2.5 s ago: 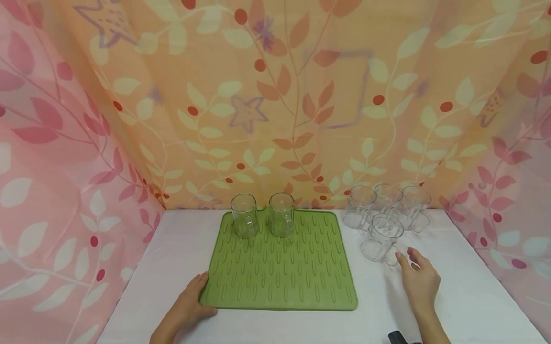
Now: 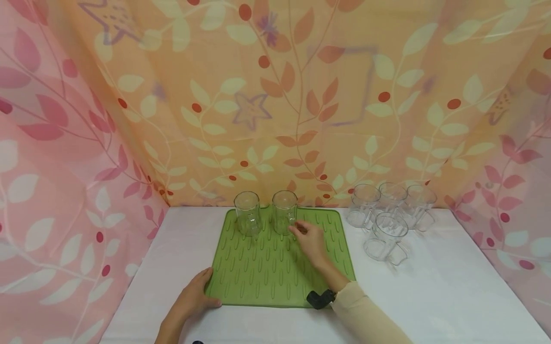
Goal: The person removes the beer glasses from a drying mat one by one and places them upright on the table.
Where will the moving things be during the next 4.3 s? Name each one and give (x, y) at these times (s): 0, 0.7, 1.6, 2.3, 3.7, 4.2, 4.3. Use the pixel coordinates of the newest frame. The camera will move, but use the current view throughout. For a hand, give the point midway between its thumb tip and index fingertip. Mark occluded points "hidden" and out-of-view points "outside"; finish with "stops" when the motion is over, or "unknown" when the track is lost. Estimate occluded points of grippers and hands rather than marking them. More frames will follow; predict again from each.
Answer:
clear glass beer mug: (285, 213) (286, 212) (291, 216) (298, 217) (307, 235) stops
right hand: (289, 226) (287, 225) (302, 223) (312, 223) (326, 245) stops

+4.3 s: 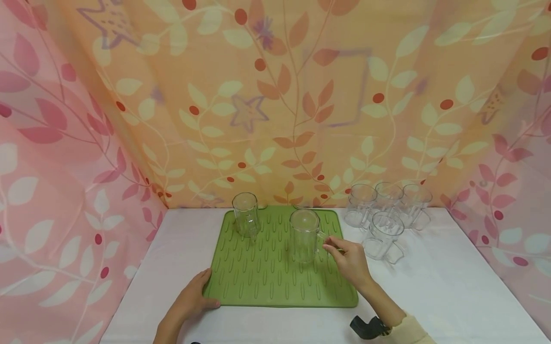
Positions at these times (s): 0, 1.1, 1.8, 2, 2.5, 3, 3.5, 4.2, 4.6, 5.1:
clear glass beer mug: (304, 237) (300, 234) (297, 235) (295, 236) (293, 239) (292, 242) (292, 246) stops
left hand: (212, 289) (215, 285) (245, 254) (253, 249) (267, 239) (274, 236) (281, 241) (283, 246) stops
right hand: (323, 246) (321, 248) (317, 250) (317, 252) (312, 257) (309, 262) (307, 265) stops

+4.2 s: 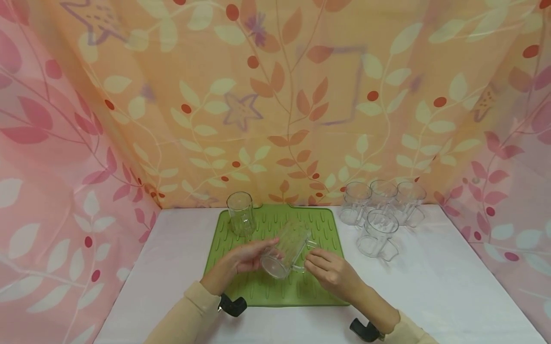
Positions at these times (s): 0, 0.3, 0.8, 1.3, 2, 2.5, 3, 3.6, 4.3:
left hand: (279, 245) (279, 246) (278, 249) (277, 252) (276, 256) stops
right hand: (304, 266) (302, 269) (300, 267) (307, 250) (314, 239) (309, 243) (309, 245) (308, 248) (307, 250)

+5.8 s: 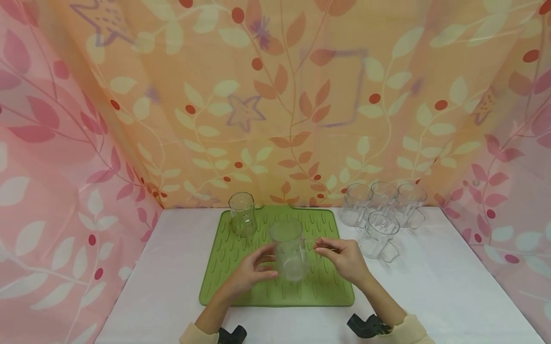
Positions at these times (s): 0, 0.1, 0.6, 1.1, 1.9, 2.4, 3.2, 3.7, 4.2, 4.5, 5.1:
clear glass beer mug: (289, 250) (292, 248) (304, 238) (320, 223) (365, 200) (391, 195) (426, 198) (426, 207) (418, 220) (414, 227) (408, 234)
left hand: (275, 260) (274, 261) (265, 261) (253, 262) (230, 266) (217, 274) (212, 284) (210, 287) stops
right hand: (314, 248) (316, 247) (329, 238) (348, 229) (396, 213) (422, 209) (456, 215) (454, 225) (442, 238) (436, 241) (428, 251)

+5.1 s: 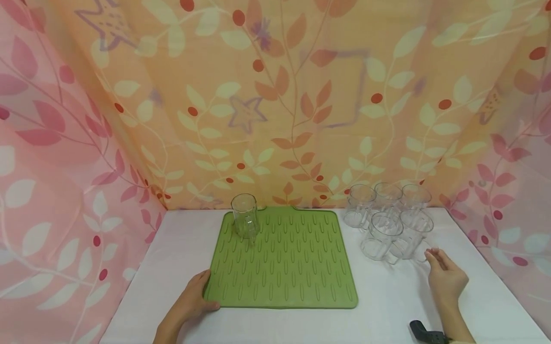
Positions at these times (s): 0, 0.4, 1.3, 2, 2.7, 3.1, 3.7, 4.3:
right hand: (433, 252) (431, 253) (427, 255) (385, 244) (327, 229) (299, 225) (263, 226) (245, 230)

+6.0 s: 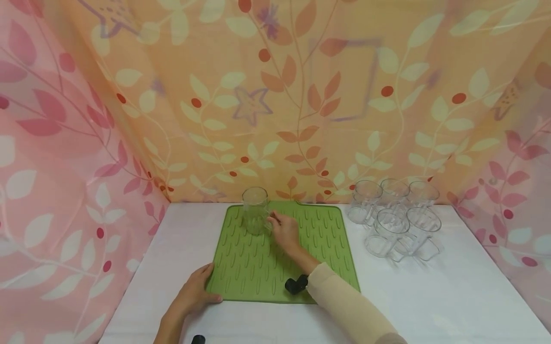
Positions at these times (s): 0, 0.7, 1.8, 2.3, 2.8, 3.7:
clear glass beer mug: (256, 211) (265, 215) (280, 210) (287, 211) (298, 212) (309, 224)
right hand: (266, 217) (278, 219) (299, 216) (306, 217) (319, 220) (330, 230)

